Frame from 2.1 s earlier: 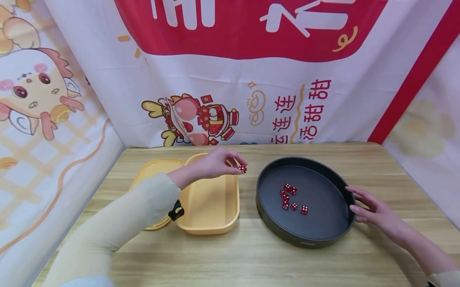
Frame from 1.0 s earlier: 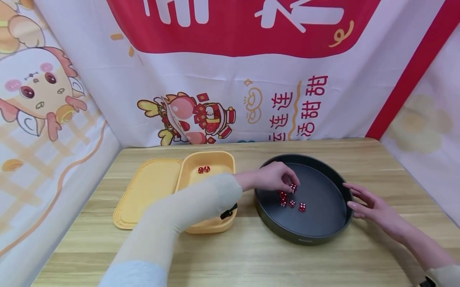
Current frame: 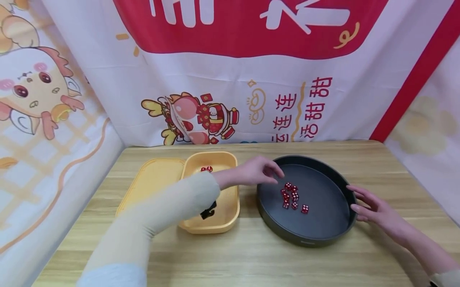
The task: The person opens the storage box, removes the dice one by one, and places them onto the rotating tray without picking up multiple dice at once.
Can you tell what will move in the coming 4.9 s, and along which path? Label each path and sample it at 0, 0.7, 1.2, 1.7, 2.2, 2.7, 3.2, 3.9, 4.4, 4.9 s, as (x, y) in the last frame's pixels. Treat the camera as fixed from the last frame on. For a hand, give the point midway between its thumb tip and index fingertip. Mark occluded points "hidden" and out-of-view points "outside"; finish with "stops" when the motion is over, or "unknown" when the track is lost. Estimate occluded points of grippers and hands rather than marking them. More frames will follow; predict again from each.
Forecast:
red die with white dots: (209, 169) hidden hidden (209, 168) (210, 171) (213, 175) (216, 177) (226, 168) (253, 172) (284, 179)
left hand: (276, 180) (237, 165) (215, 168) (209, 169) (209, 171) (211, 176) (214, 178) (224, 169) (251, 174) (282, 181)

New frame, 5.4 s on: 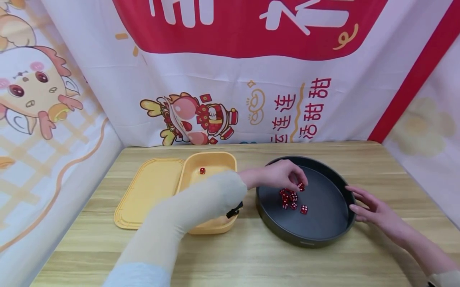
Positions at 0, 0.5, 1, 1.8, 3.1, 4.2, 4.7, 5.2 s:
red die with white dots: (301, 187) (312, 190) (310, 193) (308, 203) stops
red die with white dots: (202, 171) (202, 171) (202, 171) (202, 171) (202, 171) (203, 171) (213, 175) (216, 177)
left hand: (299, 188) (309, 191) (307, 194) (285, 186) (209, 165) (203, 171) (209, 177) (213, 179)

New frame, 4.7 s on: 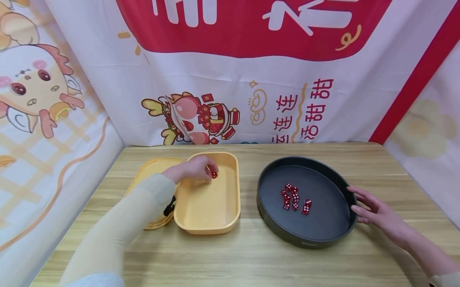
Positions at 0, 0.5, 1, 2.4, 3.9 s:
red die with white dots: (214, 175) (217, 177) (219, 169) (292, 175) hidden
left hand: (210, 177) (214, 179) (216, 171) (289, 176) unknown

